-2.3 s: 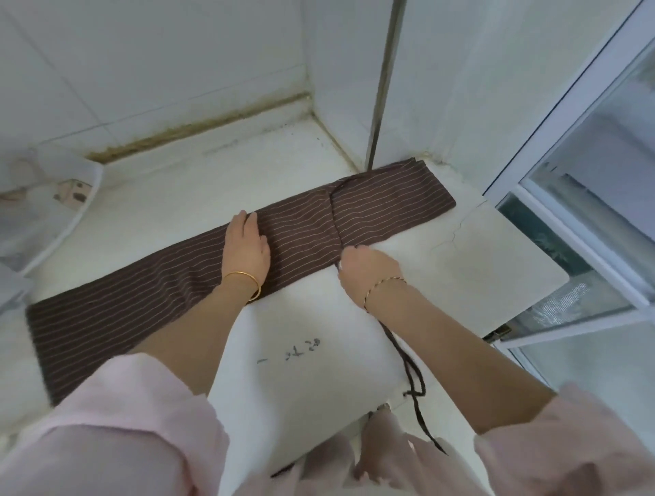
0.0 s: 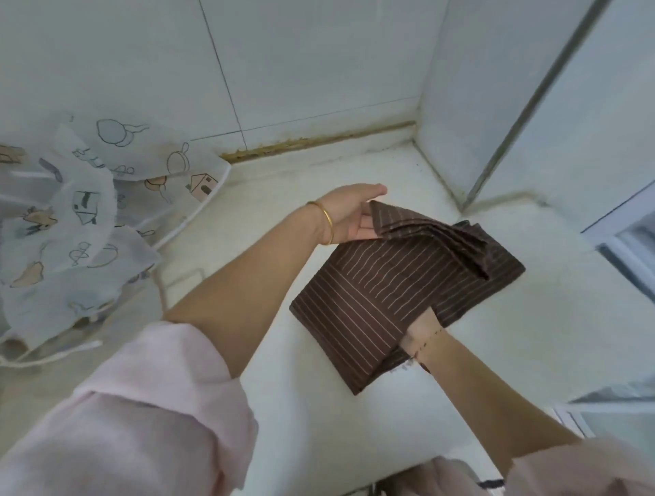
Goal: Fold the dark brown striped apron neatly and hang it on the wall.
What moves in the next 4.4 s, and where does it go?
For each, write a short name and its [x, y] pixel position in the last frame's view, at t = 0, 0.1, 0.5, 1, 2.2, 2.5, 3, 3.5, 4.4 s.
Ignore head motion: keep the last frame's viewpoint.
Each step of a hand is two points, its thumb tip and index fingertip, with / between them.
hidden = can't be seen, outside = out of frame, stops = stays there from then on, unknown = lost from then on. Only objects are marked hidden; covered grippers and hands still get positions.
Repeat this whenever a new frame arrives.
dark brown striped apron: [399, 286] [405, 291] [404, 300] [360, 323] [357, 294] [356, 294] [351, 285] [344, 278] [338, 256]
left hand: [387, 194]/[390, 199] [385, 215]/[383, 218] [346, 292]/[329, 293] [311, 280]/[305, 294] [314, 234]/[303, 232] [313, 229]/[302, 233] [333, 224]/[326, 202] [329, 219]/[321, 198] [330, 271]/[337, 269]

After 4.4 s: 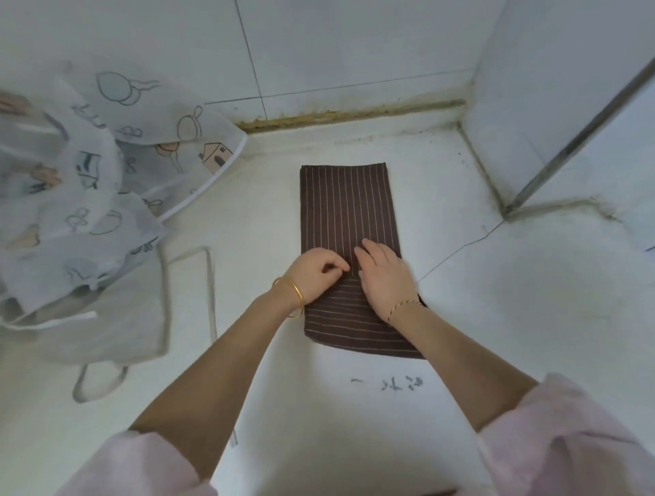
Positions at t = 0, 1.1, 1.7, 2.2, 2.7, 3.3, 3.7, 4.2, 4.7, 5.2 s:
dark brown striped apron: [352, 251] [350, 263] [350, 265] [350, 265] [353, 268] [345, 280] [337, 275] [339, 268] [344, 267] [346, 271]
left hand: [340, 268]/[348, 266] [324, 329]/[308, 323] [340, 289]/[333, 263] [340, 340]/[328, 337] [336, 383]/[342, 351] [311, 244]/[317, 251] [301, 244]/[291, 239] [293, 240]/[282, 235] [338, 273]/[332, 240] [340, 262]/[333, 245]
right hand: [363, 267]/[357, 241] [363, 278]/[355, 254] [366, 294]/[361, 270] [368, 287]/[363, 267] [382, 268]/[365, 260] [395, 243]/[374, 273] [370, 274]/[379, 248] [374, 261]/[382, 250] [383, 273]/[390, 263] [369, 241]/[357, 214]

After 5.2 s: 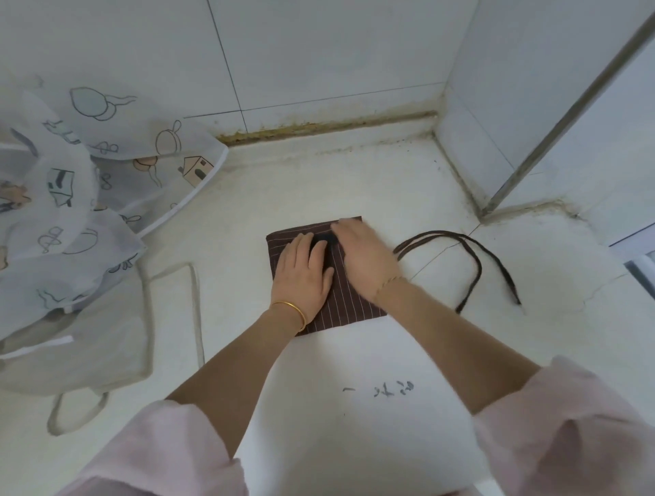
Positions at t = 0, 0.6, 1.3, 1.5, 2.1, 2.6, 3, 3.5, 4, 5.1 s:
dark brown striped apron: [333, 278] [328, 286] [331, 190] [330, 249] [332, 290] [331, 292] [336, 326] [359, 317] [395, 277] [375, 267]
left hand: [326, 270]/[318, 254] [304, 251]/[298, 228] [300, 204]/[297, 180] [308, 288]/[316, 267] [304, 276]/[290, 265] [310, 265]/[298, 245] [349, 307]/[336, 299] [367, 284]/[354, 284] [400, 258]/[373, 254] [389, 229]/[373, 228]
right hand: [354, 248]/[341, 222] [343, 249]/[336, 219] [369, 193]/[354, 165] [376, 278]/[362, 263] [360, 263]/[363, 259] [353, 270]/[367, 258] [415, 280]/[399, 271] [420, 280]/[425, 292] [421, 272]/[428, 279] [398, 240]/[401, 203]

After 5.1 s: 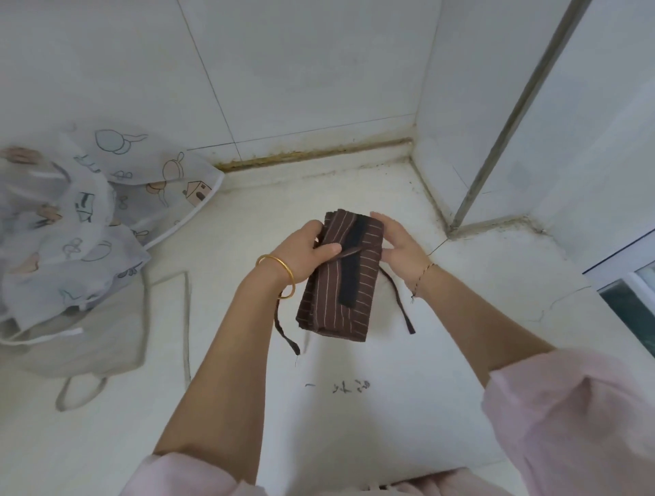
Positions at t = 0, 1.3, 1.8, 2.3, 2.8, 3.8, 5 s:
dark brown striped apron: [341, 276] [316, 267] [336, 281] [350, 329] [345, 312] [368, 322] [363, 330]
left hand: [341, 240]/[330, 239] [315, 236]/[299, 231] [340, 251]/[332, 245] [358, 301]/[340, 299] [335, 287]/[327, 290] [337, 320]/[359, 321] [354, 292]/[367, 290]
right hand: [357, 251]/[364, 219] [361, 245]/[365, 254] [388, 275]/[385, 279] [341, 268]/[350, 274] [353, 318]/[353, 330] [384, 297]/[386, 299] [367, 319]/[367, 286]

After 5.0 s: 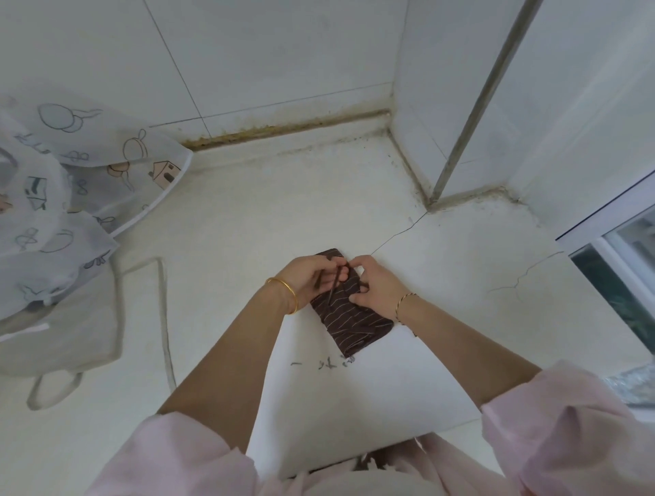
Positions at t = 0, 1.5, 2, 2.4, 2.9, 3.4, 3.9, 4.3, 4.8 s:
dark brown striped apron: [346, 307] [339, 306] [334, 302] [329, 296] stops
left hand: [335, 269]/[349, 267] [345, 278]/[359, 278] [346, 280]/[345, 272] [343, 260]/[331, 277] [337, 248]/[343, 287] [358, 268]/[348, 279] [344, 258]/[340, 268] [342, 258]/[337, 259] [333, 273]/[339, 269]
right hand: [350, 295]/[349, 263] [368, 275]/[355, 266] [358, 284]/[349, 278] [370, 261]/[376, 277] [374, 275]/[378, 279] [369, 240]/[354, 254] [357, 273]/[356, 267] [348, 272]/[343, 277] [349, 278]/[349, 277]

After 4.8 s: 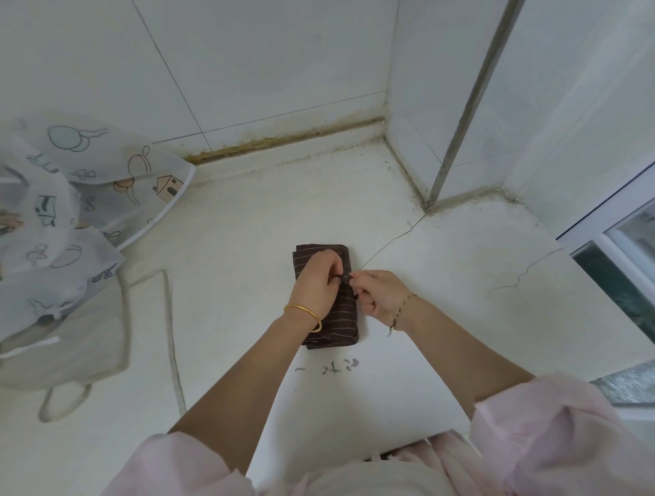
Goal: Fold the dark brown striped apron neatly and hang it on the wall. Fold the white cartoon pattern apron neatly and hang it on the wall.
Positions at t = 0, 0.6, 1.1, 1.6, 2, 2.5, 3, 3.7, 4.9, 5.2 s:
dark brown striped apron: [333, 300] [339, 300] [329, 296] [404, 235] outside hidden hidden hidden hidden hidden
left hand: [333, 278]/[340, 273] [340, 272]/[340, 274] [332, 290]/[327, 280] [387, 220]/[384, 226] outside unknown
right hand: [350, 282]/[349, 281] [368, 284]/[370, 274] [379, 282]/[370, 266] [424, 273]/[427, 228] outside unknown

